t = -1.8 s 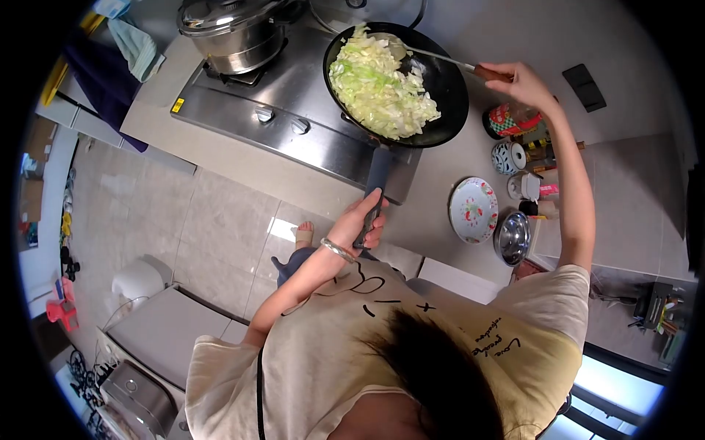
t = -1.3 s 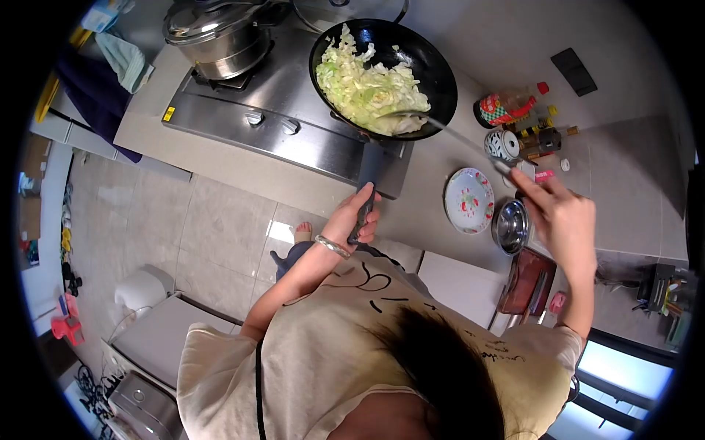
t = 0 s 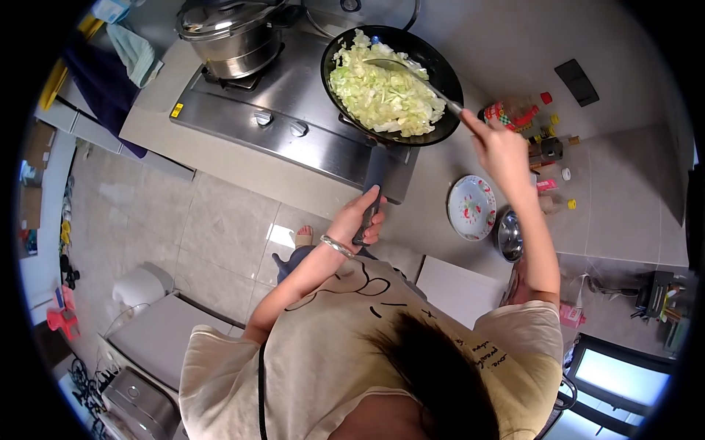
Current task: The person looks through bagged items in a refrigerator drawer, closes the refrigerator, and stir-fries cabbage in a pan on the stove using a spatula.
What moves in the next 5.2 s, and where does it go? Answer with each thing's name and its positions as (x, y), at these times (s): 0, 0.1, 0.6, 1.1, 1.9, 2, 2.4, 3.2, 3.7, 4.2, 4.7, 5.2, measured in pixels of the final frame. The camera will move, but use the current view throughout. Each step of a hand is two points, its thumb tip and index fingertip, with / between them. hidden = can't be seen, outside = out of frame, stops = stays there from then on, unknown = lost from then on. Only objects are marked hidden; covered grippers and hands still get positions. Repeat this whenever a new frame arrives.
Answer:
metal spatula with wooden handle: (434, 90) (422, 96) (457, 81) (419, 37) (460, 112) (456, 101) (475, 141) (471, 139) (443, 102) (451, 114) (465, 115) (467, 137)
right hand: (484, 142)/(469, 115) (481, 151)/(463, 123) (520, 116)/(508, 90) (483, 49)/(463, 31) (510, 165)/(499, 136) (500, 159)/(488, 127) (530, 199)/(510, 165) (532, 196)/(510, 163) (484, 150)/(469, 124) (502, 164)/(488, 135) (510, 169)/(493, 136) (515, 205)/(500, 167)

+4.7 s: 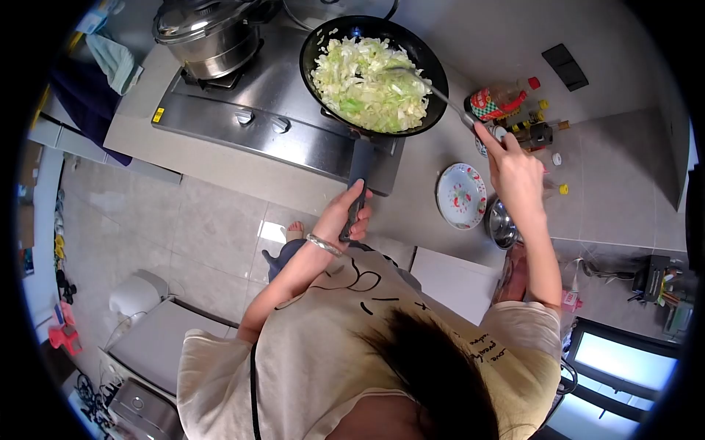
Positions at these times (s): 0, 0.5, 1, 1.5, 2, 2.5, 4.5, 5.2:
metal spatula with wooden handle: (451, 103) (453, 126) (446, 105) (445, 95) (446, 101) (449, 92) (439, 103) (445, 88)
right hand: (499, 157)/(480, 124) (505, 194)/(489, 156) (498, 162)/(480, 131) (497, 145)/(479, 118) (493, 145)/(475, 119) (502, 148)/(483, 117) (490, 151)/(471, 124) (485, 136)/(484, 119)

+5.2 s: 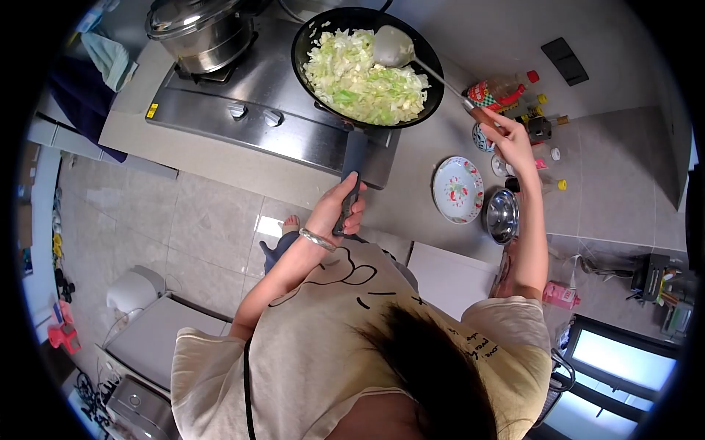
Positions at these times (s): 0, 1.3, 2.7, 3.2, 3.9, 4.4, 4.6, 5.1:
metal spatula with wooden handle: (441, 79) (441, 88) (424, 61) (434, 93) (477, 90) (477, 59) (479, 56) (429, 81)
chopped cabbage: (363, 79) (363, 80) (361, 78) (362, 81) (359, 71) (353, 65) stops
right hand: (482, 128)/(481, 111) (471, 134)/(475, 117) (475, 86)/(462, 63) (508, 131)/(491, 107) (556, 110)/(529, 87) (530, 67)/(525, 63) (521, 48)/(531, 59) (465, 116)/(464, 101)

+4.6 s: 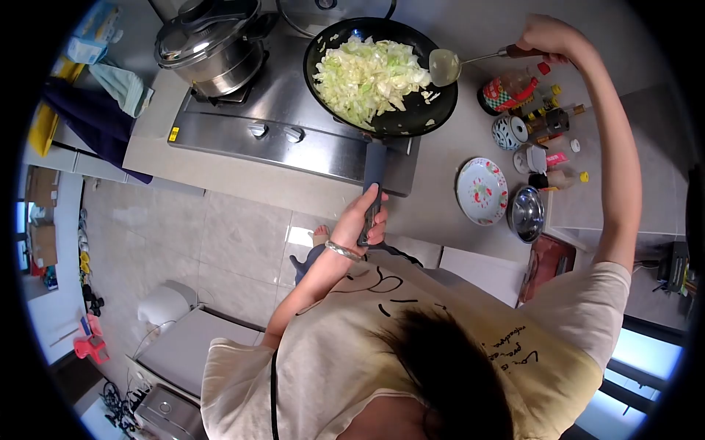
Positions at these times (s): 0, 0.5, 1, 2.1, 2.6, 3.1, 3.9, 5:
metal spatula with wooden handle: (486, 56) (441, 87) (465, 130) (431, 109) (421, 114) (427, 108) (418, 119) (425, 102)
right hand: (525, 42)/(536, 53) (480, 118)/(477, 103) (540, 184)/(529, 152) (506, 160)/(480, 129) (491, 167)/(463, 131) (496, 162)/(470, 128) (482, 157)/(457, 129) (495, 151)/(468, 115)

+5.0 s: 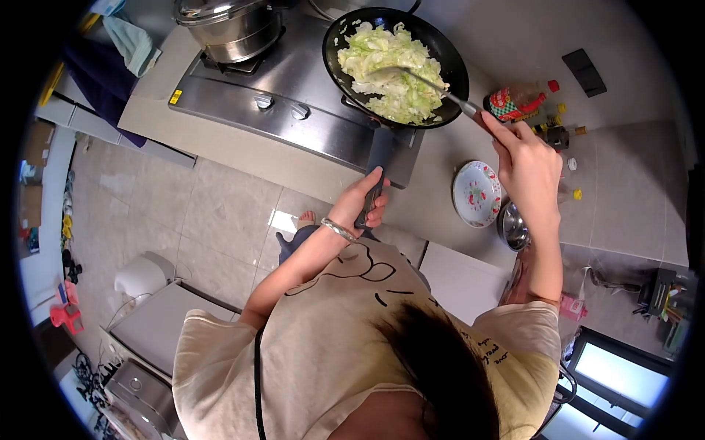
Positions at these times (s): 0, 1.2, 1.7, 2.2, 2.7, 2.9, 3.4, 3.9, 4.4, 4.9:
metal spatula with wooden handle: (446, 93) (440, 84) (482, 90) (507, 62) (454, 83) (464, 92) (463, 39) (466, 87) (480, 128) (483, 104)
black frying pan: (395, 68) (395, 68) (396, 67) (400, 66) (406, 64) (406, 64) (405, 65) (408, 65) stops
chopped cabbage: (391, 70) (390, 66) (389, 65) (394, 63) (386, 63) (395, 63) (385, 74) (408, 79) (407, 77) (406, 62)
right hand: (505, 151)/(486, 113) (515, 110)/(498, 91) (551, 103)/(536, 89) (545, 45)/(556, 57) (492, 117)/(494, 107) (505, 148)/(509, 128) (509, 52)/(507, 44) (540, 137)/(517, 108) (531, 189)/(524, 157) (517, 166)/(509, 124)

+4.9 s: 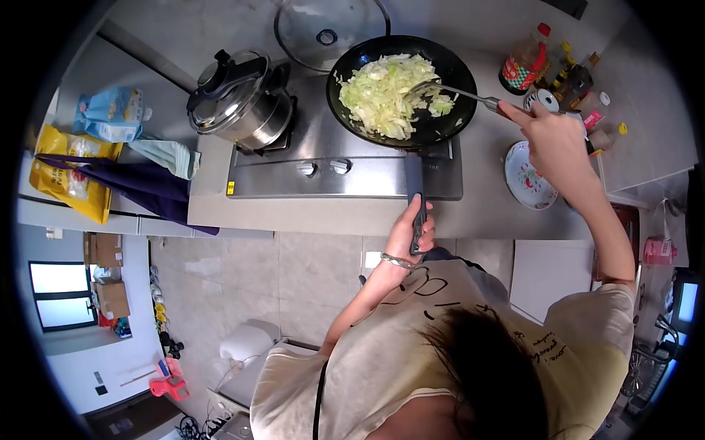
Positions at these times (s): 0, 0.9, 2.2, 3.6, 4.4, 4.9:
metal spatula with wooden handle: (474, 97) (457, 102) (424, 79) (419, 58) (447, 69) (443, 80)
right hand: (535, 140)/(506, 102) (505, 149)/(487, 114) (455, 110)/(448, 96) (466, 38)/(456, 35) (510, 60)/(498, 52) (490, 102)/(484, 88)

